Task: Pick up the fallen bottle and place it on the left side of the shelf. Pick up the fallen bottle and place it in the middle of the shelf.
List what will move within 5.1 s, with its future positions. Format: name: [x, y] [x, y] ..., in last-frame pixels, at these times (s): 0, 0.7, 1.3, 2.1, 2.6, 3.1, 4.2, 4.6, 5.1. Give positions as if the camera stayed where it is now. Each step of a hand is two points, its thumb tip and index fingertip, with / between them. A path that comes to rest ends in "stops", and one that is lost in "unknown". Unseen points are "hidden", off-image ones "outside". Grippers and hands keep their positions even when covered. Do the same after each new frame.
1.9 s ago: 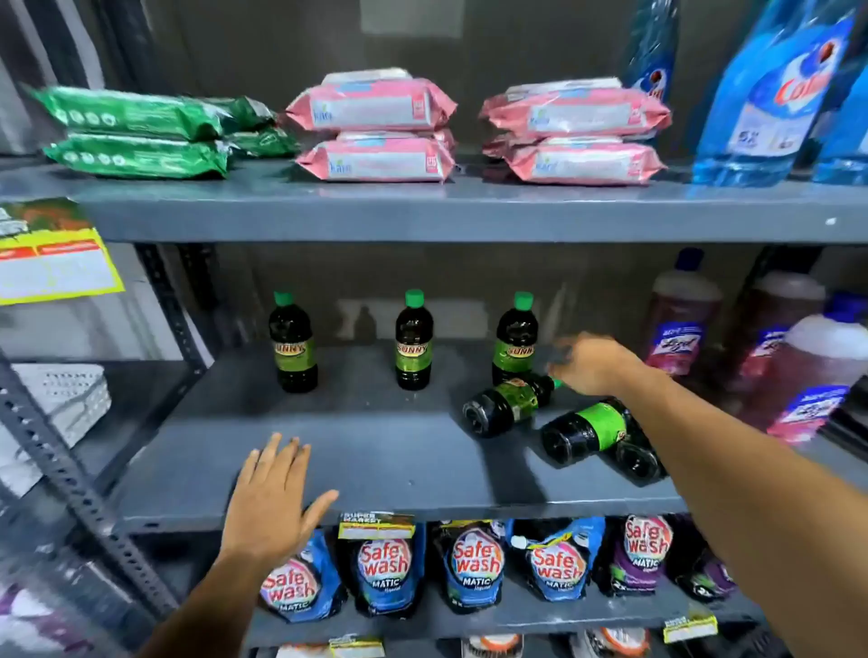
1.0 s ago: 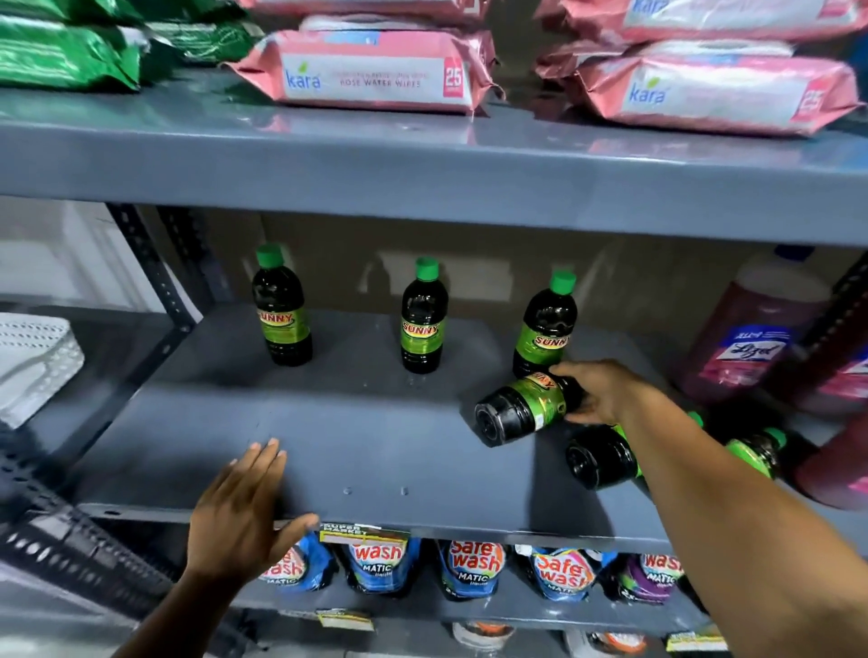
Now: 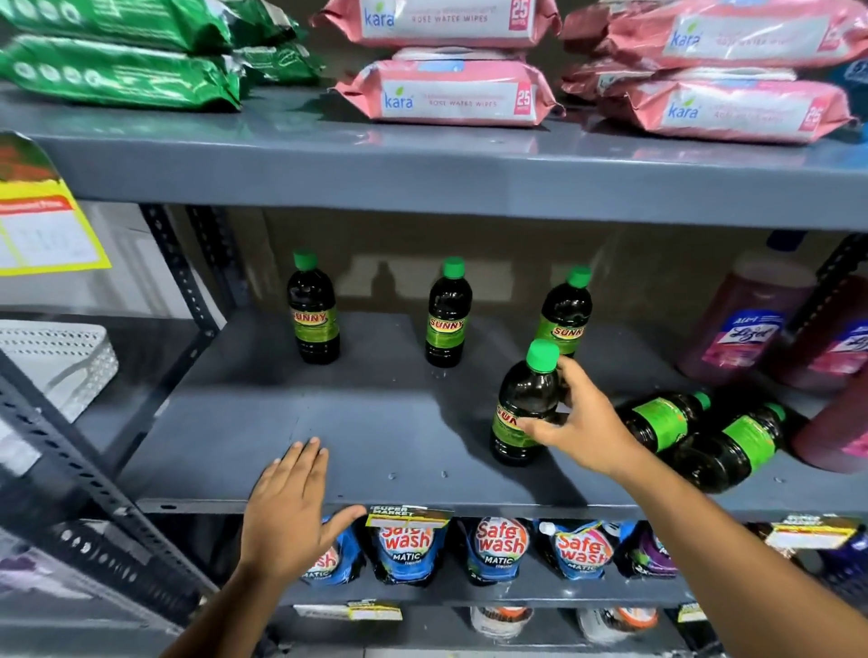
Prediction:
dark Sunny bottle with green cap: [526, 407] [399, 359] [316, 362] stops
dark Sunny bottle with green cap: [654, 425] [654, 425] [654, 425] [654, 425] [654, 425] [638, 426] [618, 395] [543, 389] [464, 386]
left hand: [357, 505]/[310, 474] [357, 511]/[311, 478] [357, 508]/[310, 482] [357, 519]/[311, 480] [353, 523]/[302, 480] [356, 522]/[300, 482] stops
right hand: [520, 426]/[533, 361] [393, 386]/[411, 332] [312, 389]/[329, 335] [448, 376]/[464, 340] [635, 390]/[692, 400] [633, 381]/[682, 382] [574, 405]/[646, 360] [514, 406]/[553, 362] [446, 414]/[465, 368]

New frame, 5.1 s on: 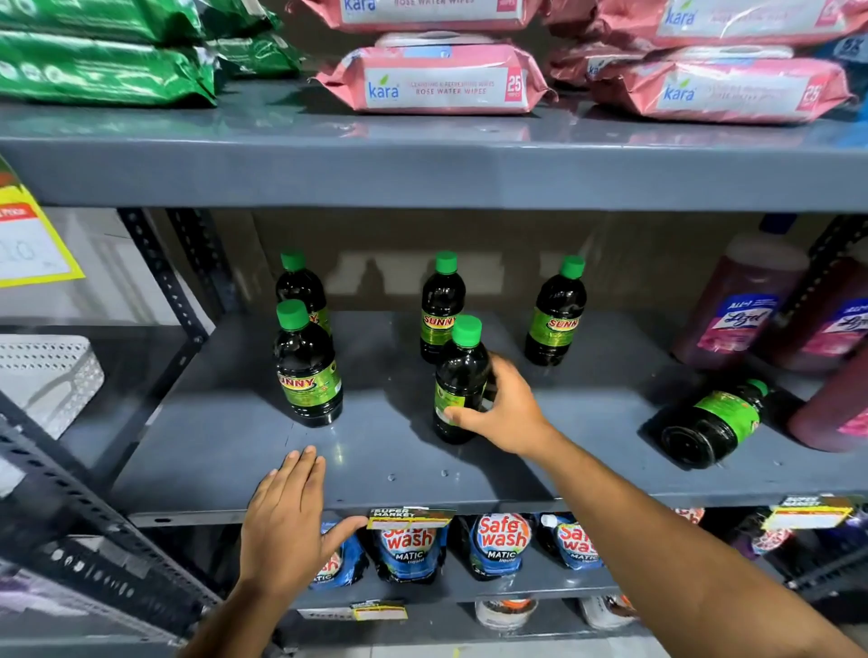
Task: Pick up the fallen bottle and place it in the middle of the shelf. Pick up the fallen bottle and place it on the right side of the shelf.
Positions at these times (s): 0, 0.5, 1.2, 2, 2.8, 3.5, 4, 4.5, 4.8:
dark Sunny bottle with green cap: [715, 425] [715, 425] [719, 426] [605, 376] [597, 369] [590, 362] stops
right hand: [444, 412]/[461, 364] [448, 420]/[467, 369] [686, 397]/[762, 424] [568, 403]/[613, 361] [560, 397]/[614, 351] [554, 388]/[602, 357] [556, 387]/[594, 363] [561, 398]/[587, 367] [556, 402]/[580, 359]

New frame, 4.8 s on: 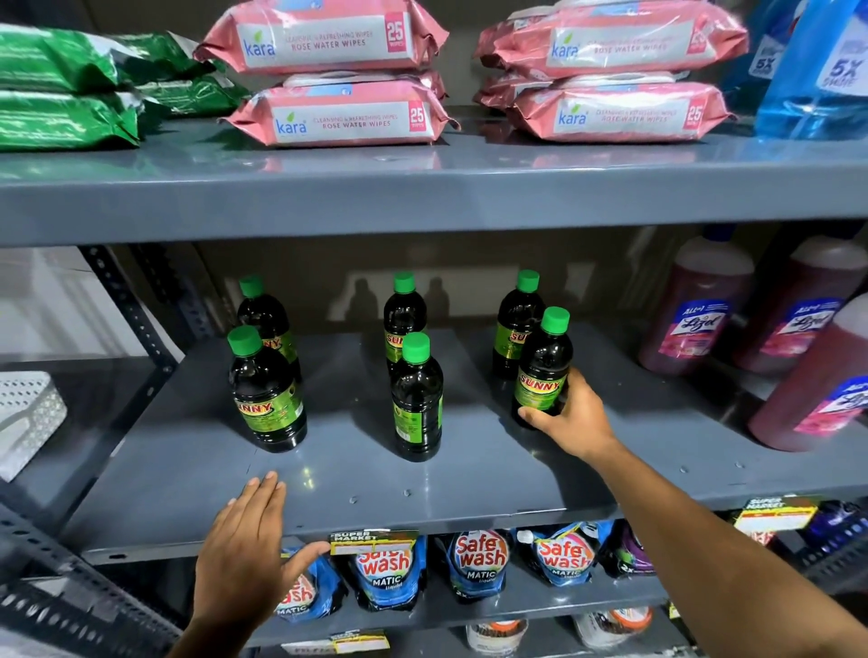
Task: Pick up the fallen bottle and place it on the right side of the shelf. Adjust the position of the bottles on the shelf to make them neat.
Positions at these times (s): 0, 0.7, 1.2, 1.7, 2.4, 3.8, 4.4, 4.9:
dark Sunny bottle with green cap: [416, 400] [416, 400] [416, 400] [416, 398] [419, 404] [422, 444] [423, 437] [415, 442]
dark Sunny bottle with green cap: [542, 370] [562, 417] stops
left hand: [320, 553]/[266, 514] [321, 548]/[267, 510] [318, 546]/[269, 505] [301, 576]/[256, 526] [306, 579]/[261, 525] [308, 586]/[262, 522] [307, 579]/[262, 523] [241, 591]/[197, 535]
right hand: [517, 415]/[539, 371] [542, 473]/[552, 426] [452, 432]/[476, 378] [395, 426]/[418, 387] [401, 445]/[424, 390] [406, 505]/[422, 438] [405, 499]/[435, 416] [277, 483]/[295, 423]

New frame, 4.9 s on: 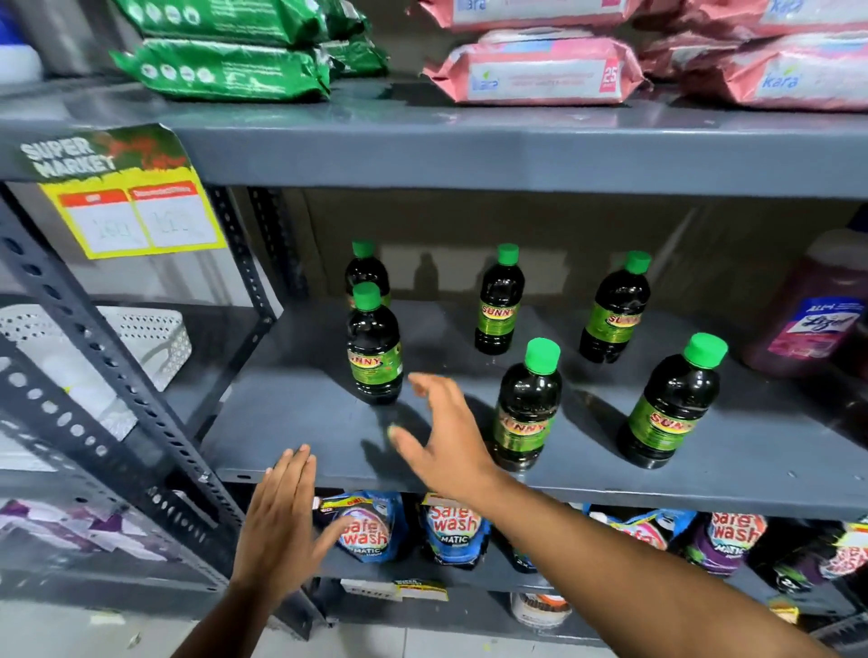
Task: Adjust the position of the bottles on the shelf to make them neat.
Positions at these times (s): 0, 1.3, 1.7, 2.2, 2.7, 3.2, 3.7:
dark Sunny bottle with green cap: [374, 349] [376, 391] [372, 396] [367, 395] [365, 393] [357, 394] [358, 394]
right hand: [394, 431]/[410, 379] [361, 425]/[383, 379] [357, 432]/[379, 381] [352, 430]/[376, 378] [349, 427]/[375, 379] [340, 428]/[370, 377] [349, 446]/[405, 375]

